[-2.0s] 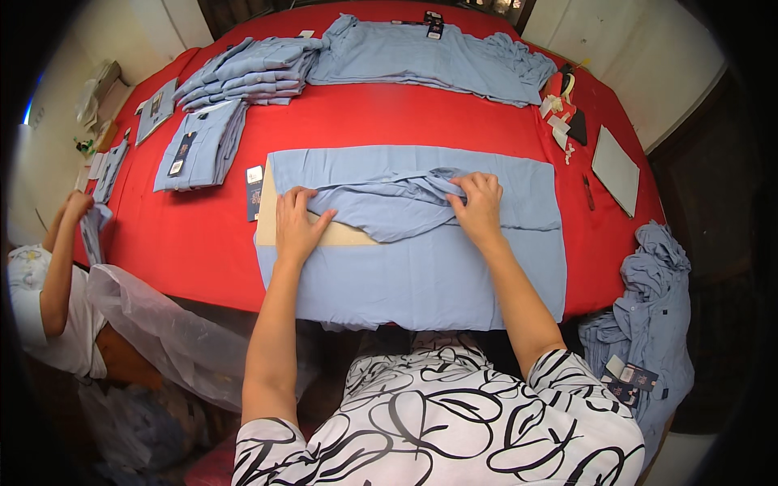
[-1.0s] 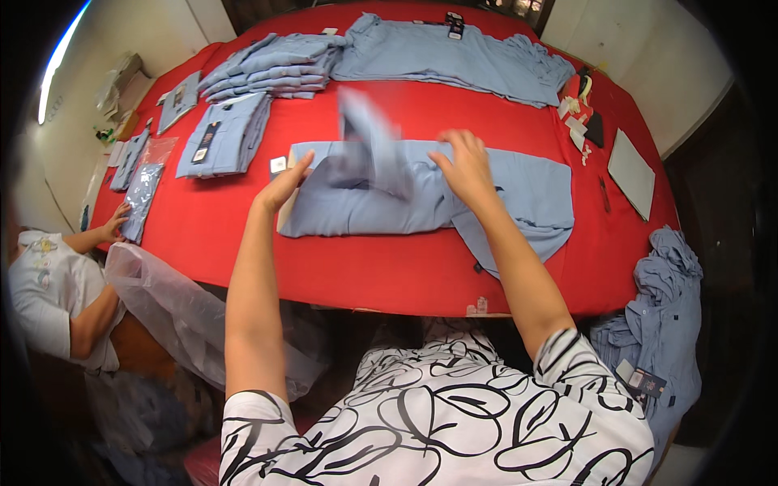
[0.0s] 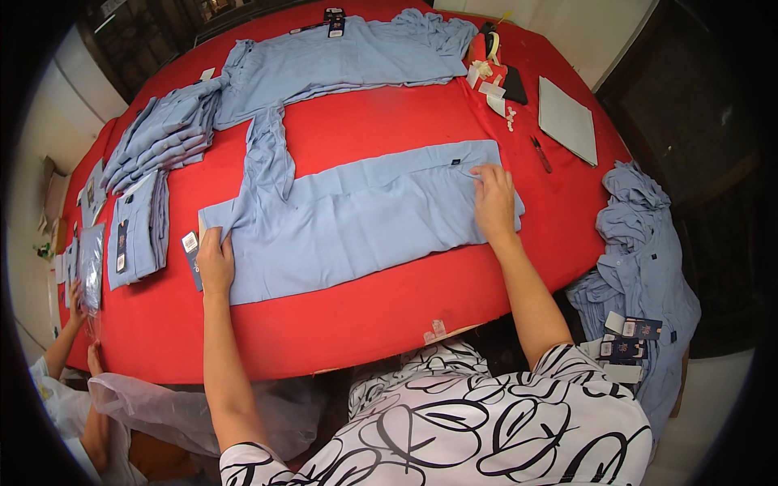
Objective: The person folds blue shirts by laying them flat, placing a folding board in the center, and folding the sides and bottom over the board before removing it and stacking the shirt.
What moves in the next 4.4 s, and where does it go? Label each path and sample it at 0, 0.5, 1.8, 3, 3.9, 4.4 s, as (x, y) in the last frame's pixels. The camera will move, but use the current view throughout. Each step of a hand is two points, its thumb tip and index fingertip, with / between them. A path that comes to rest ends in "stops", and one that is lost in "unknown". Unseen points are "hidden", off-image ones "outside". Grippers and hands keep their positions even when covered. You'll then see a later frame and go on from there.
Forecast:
light blue shirt: (362, 219) (366, 213) (323, 227) (340, 220) (348, 216) (307, 224)
left hand: (225, 234)/(221, 228) (227, 231)/(223, 227) (230, 245)/(231, 236) (249, 204)/(236, 206) (368, 239)/(346, 205) (354, 239)/(335, 206)
right hand: (483, 174)/(483, 165) (493, 140)/(499, 135) (226, 141)/(234, 130) (332, 217)/(334, 200) (502, 202)/(521, 192) (360, 232)/(354, 206)

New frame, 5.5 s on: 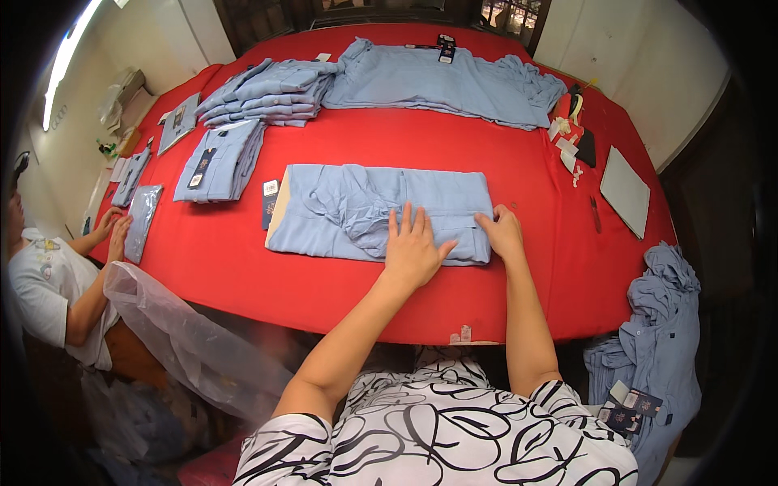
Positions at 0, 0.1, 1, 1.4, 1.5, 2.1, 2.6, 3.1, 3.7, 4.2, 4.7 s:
light blue shirt: (382, 214) (383, 213) (378, 222) (435, 220) (435, 221) (435, 222) (439, 227) (438, 228) (442, 235) (427, 268) (423, 267)
cardboard folding board: (278, 207) (278, 207) (314, 242) (430, 283) (434, 285) (439, 289) (439, 291) (440, 296) (442, 299) (434, 199) (418, 200)
left hand: (452, 242)/(432, 207) (464, 232)/(436, 204) (329, 252)/(324, 252) (442, 304)/(438, 290) (445, 309)/(442, 297) (398, 264)/(393, 265) (409, 276)/(402, 275) (407, 274)/(393, 281) (406, 284)/(389, 279) (368, 192)/(367, 197) (374, 212)/(374, 202)
right hand: (476, 216)/(486, 217) (475, 203)/(472, 207) (428, 201)/(439, 199) (400, 241)/(401, 211) (411, 254)/(406, 229) (481, 263)/(483, 260) (479, 261)/(485, 272) (474, 271)/(490, 274) (491, 266)/(499, 264) (493, 202)/(490, 198) (471, 228)/(468, 208)

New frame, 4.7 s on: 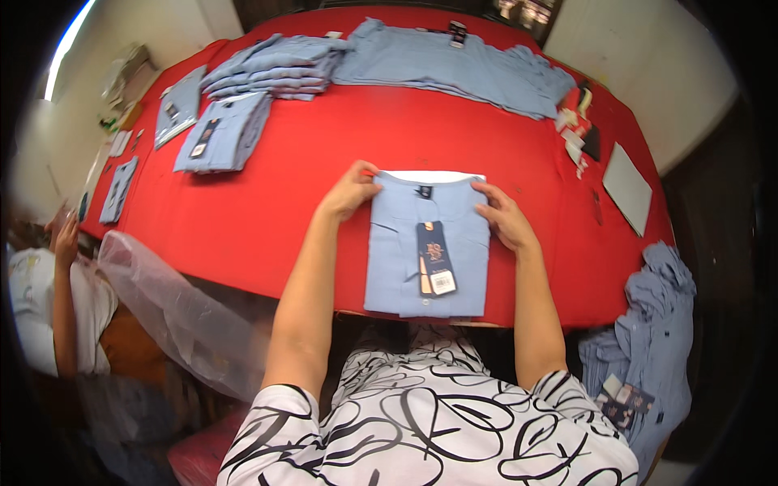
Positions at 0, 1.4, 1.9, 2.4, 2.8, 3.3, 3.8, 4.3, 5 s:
light blue shirt: (428, 245) (237, 153) (224, 120) stops
cardboard folding board: (428, 176) (244, 103) (232, 97) hidden hidden hidden hidden hidden hidden
light blue shirt: (451, 69) (451, 69) (422, 68) (450, 262) (438, 253) (419, 166) (431, 186) (431, 205) (435, 213)
left hand: (383, 185)/(384, 175) (237, 114)/(223, 115) (196, 67)/(193, 74) (398, 150)/(377, 145) (360, 155)/(350, 153) outside (314, 259)/(297, 259) (285, 252)/(272, 236) (331, 239)/(312, 214)
right hand: (480, 208)/(477, 188) (311, 99)/(311, 95) (384, 89)/(388, 93) (528, 291)/(531, 287) (453, 263)/(449, 256) (582, 102)/(577, 105) (542, 252)/(556, 245) (561, 276)/(572, 268) (538, 276)/(554, 259)

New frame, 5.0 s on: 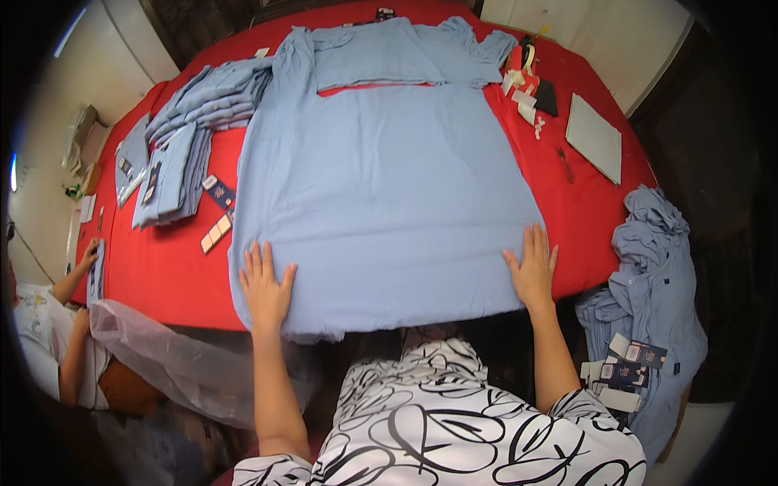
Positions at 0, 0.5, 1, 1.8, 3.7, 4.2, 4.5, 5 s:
light blue shirt: (387, 213) (375, 195) (376, 216) (377, 221) (391, 207) (393, 203) (386, 211) (386, 211)
left hand: (289, 267)/(265, 246) (401, 174)/(386, 147) (361, 162)/(361, 146) (379, 174)/(373, 152) (404, 245)/(408, 229) (317, 203)/(305, 183) (314, 199)/(300, 179) (514, 335)/(527, 298)
right hand: (511, 251)/(525, 230) (476, 97)/(475, 90) (445, 211)/(441, 205) (419, 187)/(419, 181) (541, 116)/(538, 111) (498, 98)/(499, 90) (563, 134)/(584, 133) (608, 144)/(608, 138)

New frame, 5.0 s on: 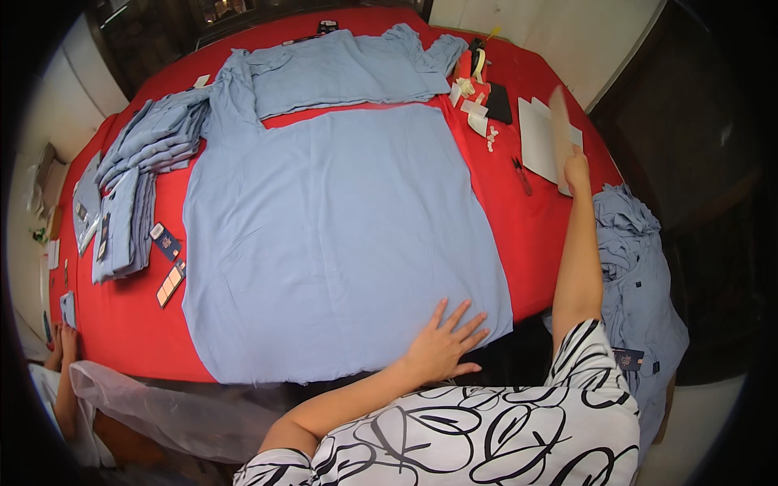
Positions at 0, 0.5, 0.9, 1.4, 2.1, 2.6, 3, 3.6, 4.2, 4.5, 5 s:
light blue shirt: (340, 243) (340, 243) (333, 198) (318, 193) (335, 251) (348, 239) (342, 244) (334, 230) (324, 241) (324, 237) (317, 245)
cardboard folding board: (562, 136) (478, 200) (315, 286) (293, 279) (236, 248) stops
small dark thread snips: (521, 176) (521, 176) (521, 176) (521, 176) (521, 176) (521, 176) (521, 174) (502, 138) (177, 235) (178, 232) (478, 165)
left hand: (477, 363)/(486, 325) (209, 288)/(194, 277) (197, 206)/(189, 200) (177, 211)/(173, 214) (185, 311)/(181, 310) (181, 239)/(176, 232) (174, 231)/(173, 232) (158, 238)/(163, 239) (162, 233)/(168, 233) stops
right hand: (568, 149)/(567, 142) (480, 183)/(466, 166) (347, 223)/(338, 216) (325, 212)/(321, 210) (267, 188)/(261, 184) (291, 190)/(283, 179) (517, 177)/(520, 170) (485, 146)/(483, 144) (183, 238)/(190, 228) (188, 235)/(191, 225) (468, 172)/(476, 157)

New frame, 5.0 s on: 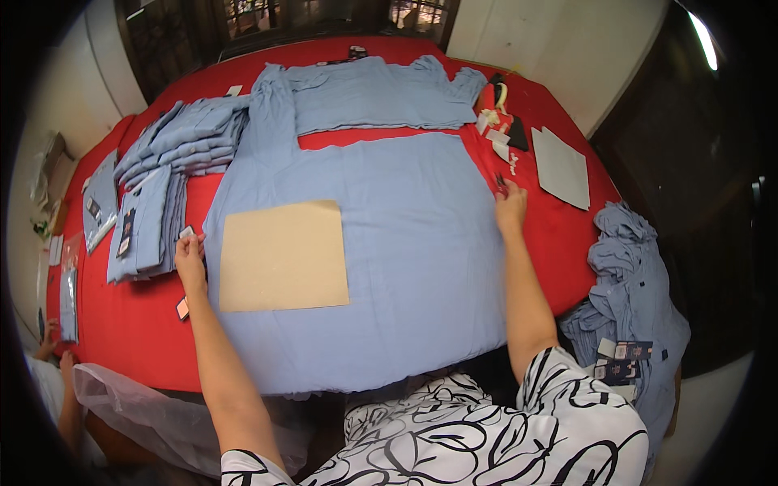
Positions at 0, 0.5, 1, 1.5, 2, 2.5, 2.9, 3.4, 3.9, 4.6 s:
light blue shirt: (362, 255) (362, 255) (362, 255) (362, 255) (362, 255) (362, 255) (362, 255) (362, 255) (343, 283) (328, 266)
cardboard folding board: (283, 256) (283, 256) (278, 264) (256, 263) (259, 263) (261, 260) (262, 257) (256, 263) (261, 266) (220, 277)
small dark thread snips: (502, 185) (524, 194) (524, 194) (524, 194) (524, 194) (524, 194) (524, 194) (524, 194) (524, 194) hidden
left hand: (189, 238)/(193, 239) (181, 285)/(183, 289) (230, 339)/(215, 333) (252, 310)/(223, 300) (269, 272)/(241, 257) (274, 273)/(244, 258) (281, 275)/(244, 256) (277, 276)/(241, 259) (280, 279)/(243, 263) (257, 280)/(225, 255)
right hand: (493, 191)/(499, 178) (454, 178)/(455, 168) (326, 208)/(324, 198) (303, 197)/(303, 195) (306, 195)/(306, 193) (306, 192)/(308, 191) (306, 183)/(305, 184) (302, 220)/(299, 204) (254, 176)/(251, 172) (261, 255)/(255, 252)

